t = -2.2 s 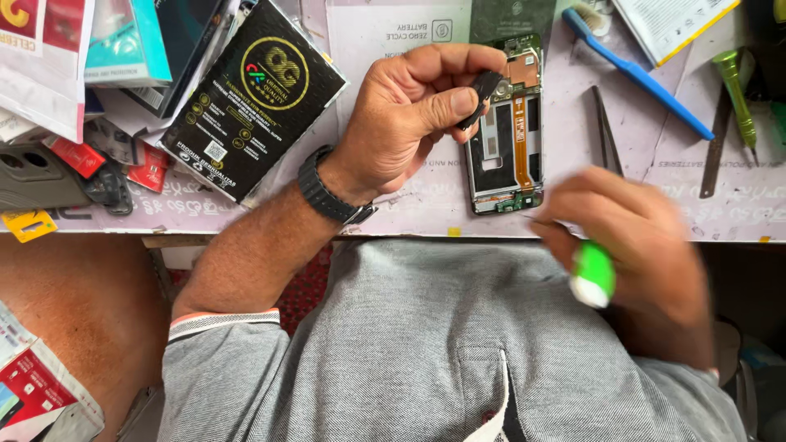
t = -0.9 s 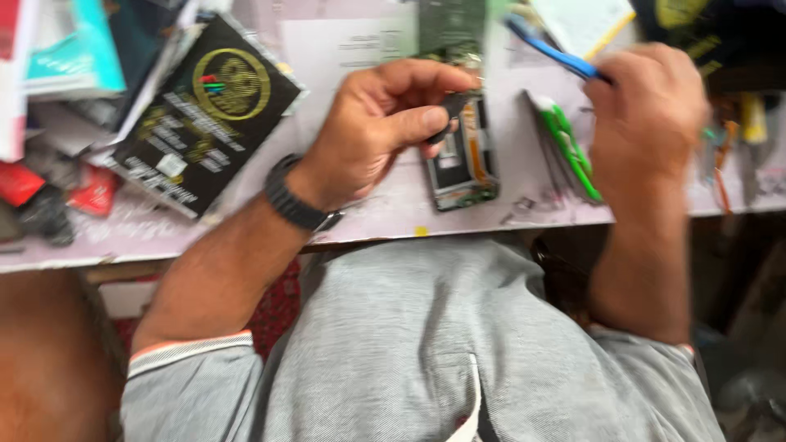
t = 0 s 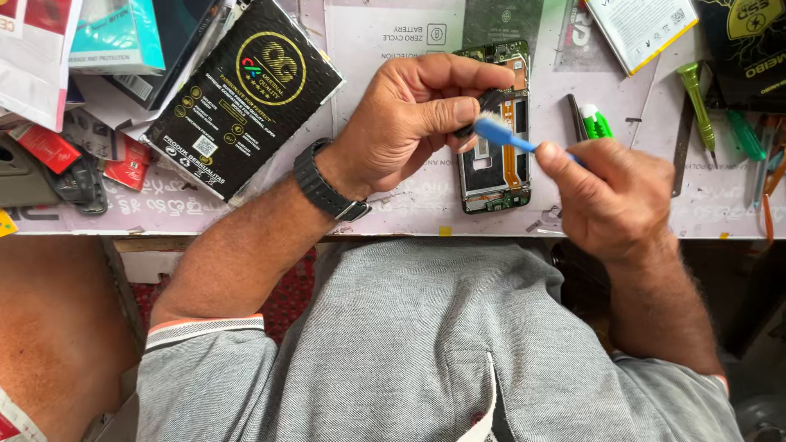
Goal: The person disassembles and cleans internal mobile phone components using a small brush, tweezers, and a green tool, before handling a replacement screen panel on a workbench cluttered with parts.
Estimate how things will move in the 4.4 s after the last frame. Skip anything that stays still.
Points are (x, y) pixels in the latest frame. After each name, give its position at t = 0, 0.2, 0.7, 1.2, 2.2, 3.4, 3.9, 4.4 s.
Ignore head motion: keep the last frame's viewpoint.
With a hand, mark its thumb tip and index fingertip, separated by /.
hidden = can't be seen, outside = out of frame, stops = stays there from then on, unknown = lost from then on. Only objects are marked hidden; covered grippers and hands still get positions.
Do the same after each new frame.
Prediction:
small black phone speaker module: (484, 108) (485, 114) (488, 107) (482, 106) (480, 75) (483, 48) stops
blue toothbrush: (547, 152) (546, 154) (554, 147) (593, 139) (563, 62) (543, 85) (544, 88) (553, 81)
left hand: (476, 111)/(502, 83) (476, 111)/(502, 86) (480, 110)/(504, 86) (474, 96)/(498, 81) (479, 48)/(513, 34) (478, 34)/(497, 14) (481, 40)/(501, 18) (479, 39)/(499, 20)
right hand: (549, 160)/(536, 147) (561, 153)/(542, 140) (552, 155)/(537, 145) (599, 155)/(598, 137) (578, 59)/(542, 56) (531, 70)/(497, 67) (534, 71)/(503, 69) (544, 73)/(521, 65)

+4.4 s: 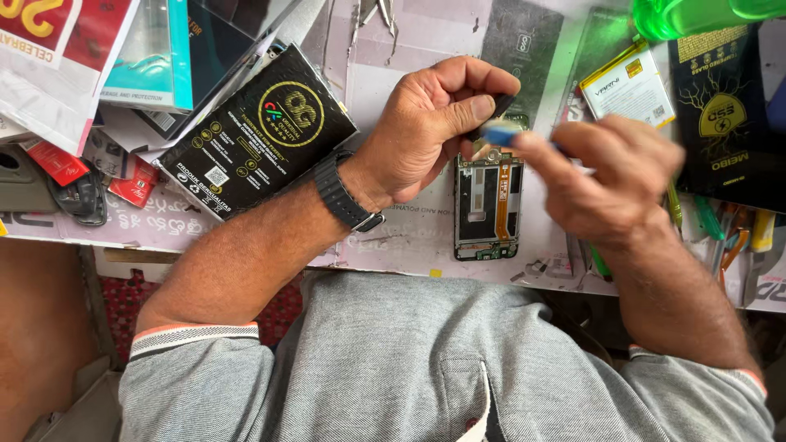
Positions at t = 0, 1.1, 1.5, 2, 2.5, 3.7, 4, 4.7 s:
small black phone speaker module: (494, 110) (492, 116) (489, 119) (501, 142) (525, 141) (520, 129) (514, 133) (520, 145)
blue toothbrush: (553, 145) (551, 134) (554, 134) (605, 140) (599, 131) (599, 158) (580, 149) (549, 138)
green utility knife: (598, 258) (598, 258) (598, 258) (598, 258) (598, 258) (598, 258) (598, 258) (581, 240)
left hand: (491, 100)/(509, 86) (492, 105)/(510, 91) (490, 106)/(507, 92) (502, 122)/(523, 111) (511, 132)/(541, 119) (515, 152)/(524, 120) (512, 152)/(518, 125) (518, 168)/(535, 135)
right hand: (546, 137)/(528, 130) (528, 146)/(508, 137) (528, 148)/(512, 138) (544, 135)/(550, 118) (560, 132)/(560, 142) (592, 139)/(578, 145) (570, 154)/(589, 155) (596, 253)/(598, 226)

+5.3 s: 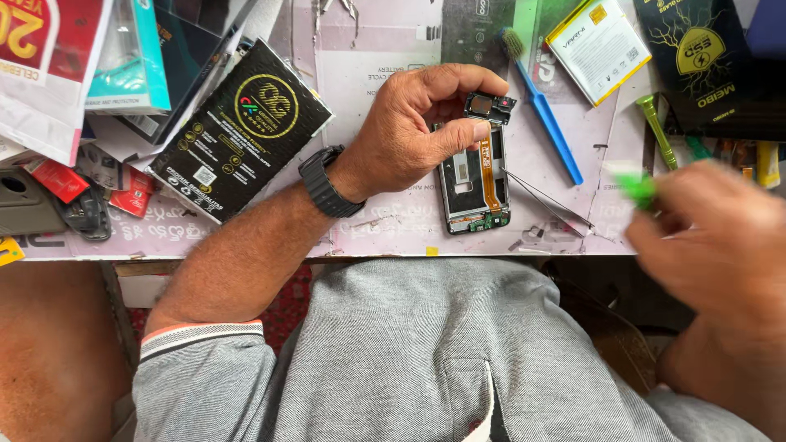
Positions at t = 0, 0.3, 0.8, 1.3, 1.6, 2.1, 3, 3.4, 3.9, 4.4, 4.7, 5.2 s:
green utility knife: (641, 189) (682, 135) (630, 82) (623, 87) (630, 69) (625, 73) (622, 83) stops
right hand: (637, 202)/(645, 182) (659, 142)/(640, 107) (598, 113)/(578, 90) (556, 118)/(566, 99) (560, 110)/(573, 85) (550, 113)/(569, 88) (542, 117)/(559, 97) (543, 117)/(558, 98) (543, 111)/(559, 92) (541, 114)/(558, 95) stops

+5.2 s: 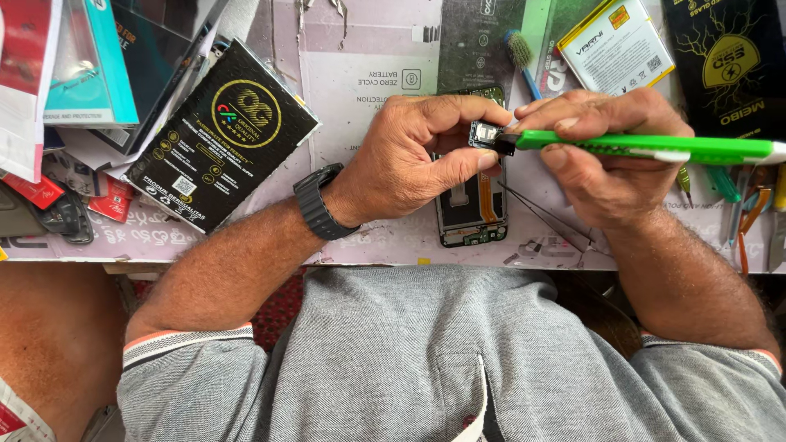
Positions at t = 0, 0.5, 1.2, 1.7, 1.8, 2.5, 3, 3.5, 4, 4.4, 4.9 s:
green utility knife: (651, 146) (653, 143) (637, 155) (639, 156) (644, 150) (646, 145) (636, 140) (659, 129) (659, 130) (649, 126) (733, 139)
left hand: (486, 160)/(506, 124) (492, 159)/(513, 125) (494, 157)/(517, 121) (489, 154)/(518, 125) (494, 155)/(521, 123) (495, 156)/(519, 126) (500, 156)/(524, 125) (491, 156)/(513, 120) (490, 155)/(513, 118) (494, 156)/(519, 122) (496, 148)/(515, 117)
right hand: (551, 142)/(571, 129) (556, 147)/(572, 128) (535, 146)/(552, 132) (537, 151)/(551, 134) (537, 146)/(551, 130) (537, 146)/(552, 129) (539, 146)/(560, 132) (556, 143)/(577, 126) (548, 140)/(568, 125) (552, 146)/(563, 122) (629, 158)/(664, 127)

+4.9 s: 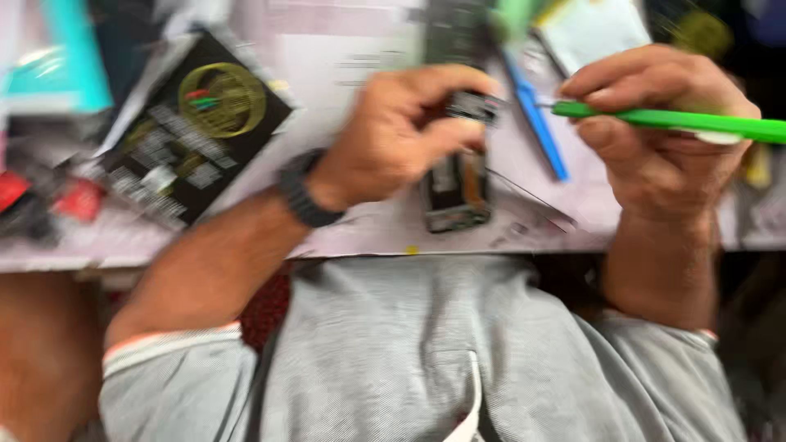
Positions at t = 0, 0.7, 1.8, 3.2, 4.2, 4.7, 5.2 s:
small black phone speaker module: (473, 107) (471, 101) (469, 94) (636, 161) stops
blue toothbrush: (532, 108) (532, 108) (652, 109) outside outside (665, 113) (510, 72)
green utility knife: (682, 122) (579, 121) stops
left hand: (472, 132)/(488, 102) (471, 113)/(481, 74) (467, 119)/(480, 77) outside unknown
right hand: (590, 132)/(618, 102) (534, 203)/(553, 190) (622, 138)/(616, 101) outside outside (604, 141)/(640, 117) (512, 87)/(522, 63)

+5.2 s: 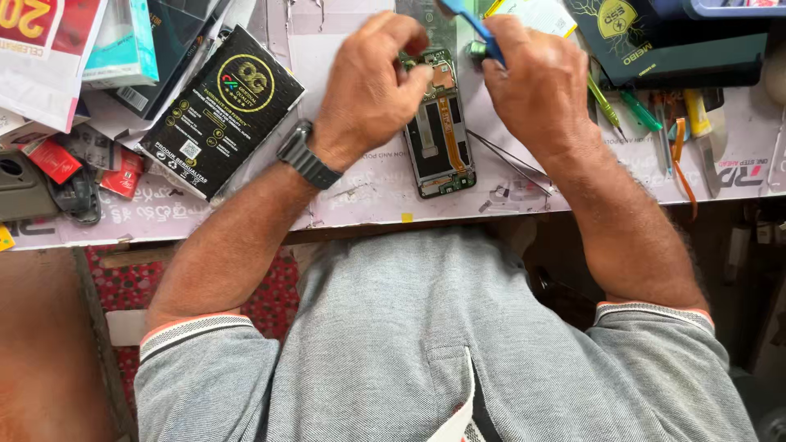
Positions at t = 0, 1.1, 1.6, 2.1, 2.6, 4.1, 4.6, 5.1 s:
small black phone speaker module: (476, 52) (453, 42) (460, 45) (458, 53) (457, 50) (447, 50) (452, 63) (458, 65)
blue toothbrush: (483, 33) (558, 68) (490, 101) (489, 105) (497, 96) (507, 80) (538, 76) (519, 84)
left hand: (428, 64)/(424, 44) (430, 42)/(451, 7) (436, 57)/(455, 14) (433, 67)/(448, 16) (435, 70)/(449, 18) (439, 66)/(452, 30) (454, 83)/(462, 29) (455, 92)/(462, 18)
right hand: (487, 52)/(493, 27) (519, 91)/(543, 24) (493, 113)/(496, 59) (494, 111)/(490, 69) (494, 116)/(494, 73) (497, 99)/(501, 49) (531, 95)/(536, 53) (522, 91)/(513, 64)

